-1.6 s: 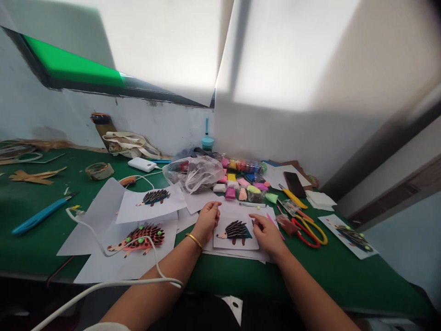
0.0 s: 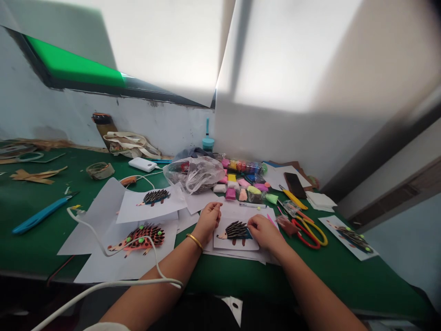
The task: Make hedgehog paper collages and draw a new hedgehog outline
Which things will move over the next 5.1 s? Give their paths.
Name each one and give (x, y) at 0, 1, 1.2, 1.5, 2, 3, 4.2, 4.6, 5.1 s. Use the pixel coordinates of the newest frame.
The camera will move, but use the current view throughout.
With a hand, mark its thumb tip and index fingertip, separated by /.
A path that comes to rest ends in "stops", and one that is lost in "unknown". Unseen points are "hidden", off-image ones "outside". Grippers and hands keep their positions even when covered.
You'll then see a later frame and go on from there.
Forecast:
dark sunflower seed: hidden hidden (234, 220) (250, 224) (248, 227) (248, 226) hidden hidden hidden
left hand: (222, 203)/(222, 205) (233, 214)/(238, 212) (232, 212)/(236, 211) (221, 203)/(223, 205) (220, 202)/(221, 205) (221, 203)/(222, 206) (218, 201)/(225, 205) (226, 209)/(241, 216) (230, 212)/(242, 216)
right hand: (251, 226)/(249, 229) (230, 224)/(228, 225) (239, 220)/(237, 222) (254, 222)/(254, 224) (252, 227)/(249, 229) (254, 227)/(251, 228) (251, 218)/(248, 222) (228, 223)/(223, 224) (230, 224)/(226, 225)

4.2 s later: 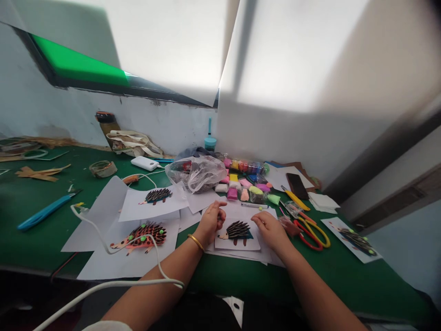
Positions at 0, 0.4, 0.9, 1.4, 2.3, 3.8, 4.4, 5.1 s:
dark sunflower seed: hidden hidden hidden (236, 217) (250, 230) (249, 229) hidden hidden
left hand: (220, 201)/(226, 205) (228, 208)/(242, 216) (232, 212)/(244, 216) (237, 217)/(233, 221) (226, 207)/(227, 212) (227, 208)/(227, 212) (226, 208)/(227, 212) (223, 204)/(228, 211)
right hand: (253, 218)/(250, 222) (230, 223)/(225, 224) (232, 224)/(228, 224) (241, 220)/(239, 222) (253, 231)/(253, 233) (253, 231)/(249, 218) (254, 229)/(250, 228) (253, 226)/(250, 224)

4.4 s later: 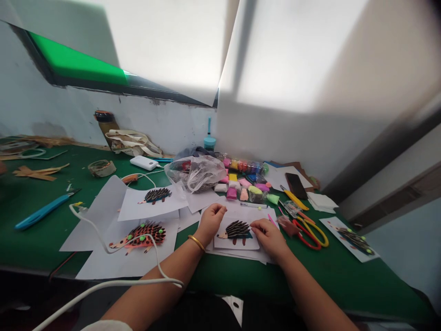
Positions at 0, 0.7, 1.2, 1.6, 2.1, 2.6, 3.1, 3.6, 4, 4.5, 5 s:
left hand: (226, 207)/(226, 212) (222, 203)/(227, 210) (224, 206)/(234, 211) (228, 208)/(230, 212) (223, 205)/(224, 210) (223, 205)/(224, 210) (224, 205)/(224, 210) (223, 205)/(224, 210) (223, 205)/(224, 210) (218, 202)/(223, 207) (218, 200)/(233, 204)
right hand: (254, 228)/(250, 228) (253, 226)/(249, 224) (226, 225)/(222, 225) (246, 217)/(241, 215) (255, 233)/(252, 232) (253, 234)/(249, 235) (253, 233)/(249, 236) (255, 233)/(252, 233) (253, 233)/(251, 236) (253, 232)/(252, 232) (233, 222)/(228, 220)

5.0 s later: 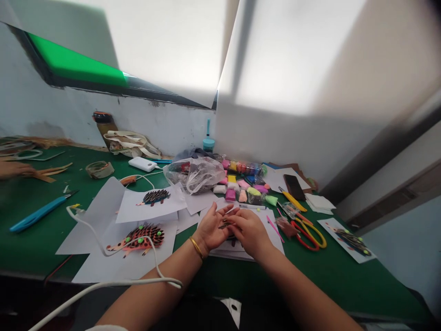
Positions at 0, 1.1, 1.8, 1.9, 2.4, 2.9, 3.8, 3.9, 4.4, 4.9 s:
dark sunflower seed: (225, 222) (251, 238) (248, 238) (248, 238) (248, 238) (249, 238) hidden hidden hidden hidden
dark sunflower seed: hidden hidden hidden hidden hidden hidden (229, 229) (233, 228) (252, 227) (248, 235)
left hand: (217, 202)/(232, 206) (205, 200)/(212, 204) (206, 200)/(212, 204) (206, 200)/(212, 204) (206, 199)/(212, 204) (206, 199)/(212, 204) (225, 203)/(240, 209) (224, 203)/(238, 209) (217, 203)/(219, 208) unknown
right hand: (232, 224)/(227, 222) (255, 237)/(254, 239) (252, 236)/(250, 238) (252, 236)/(250, 239) (252, 237)/(250, 239) (253, 237)/(251, 239) (234, 232)/(230, 231) (239, 228)/(235, 229) (258, 223)/(258, 222) (252, 235)/(249, 236)

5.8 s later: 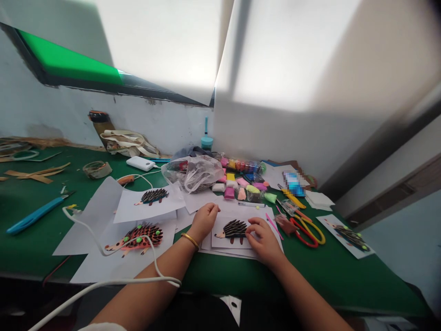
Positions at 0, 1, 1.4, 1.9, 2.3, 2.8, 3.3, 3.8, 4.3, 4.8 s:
left hand: (217, 206)/(220, 212) (218, 218)/(219, 217) (217, 218)/(219, 216) (217, 218)/(219, 216) (218, 218)/(219, 216) (217, 218)/(219, 216) (217, 218)/(219, 216) (218, 218)/(219, 216) (211, 197)/(228, 205) (230, 203)/(245, 214)
right hand: (249, 234)/(247, 235) (249, 231)/(249, 234) (248, 234)/(248, 236) (248, 235)/(247, 237) (248, 235)/(247, 237) (247, 234)/(246, 237) (246, 235)/(244, 239) (245, 235)/(243, 237) (248, 230)/(244, 228) (249, 222)/(247, 223)

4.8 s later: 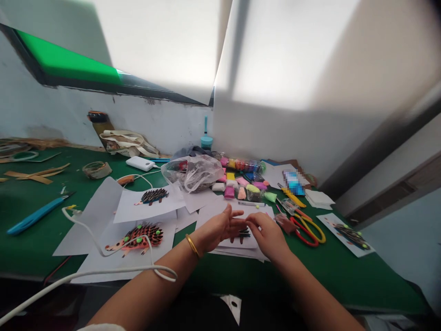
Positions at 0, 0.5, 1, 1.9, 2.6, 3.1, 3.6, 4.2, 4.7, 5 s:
dark sunflower seed: (247, 223) (253, 229) (251, 230) (249, 230) (249, 232) (249, 233) (249, 233) hidden hidden hidden
left hand: (230, 203)/(245, 213) (233, 245)/(233, 214) (231, 249)/(234, 215) (231, 249)/(233, 215) (231, 249)/(233, 215) (231, 249)/(233, 215) (231, 249)/(233, 215) (232, 247)/(232, 212) (231, 221)/(230, 210) (243, 230)/(239, 235)
right hand: (249, 222)/(247, 223) (256, 227)/(256, 230) (253, 227)/(256, 233) (253, 230)/(252, 234) (254, 234)/(249, 232) (253, 235)/(249, 234) (253, 235)/(248, 233) (263, 212)/(259, 210) (256, 209)/(254, 206) (242, 230)/(239, 214)

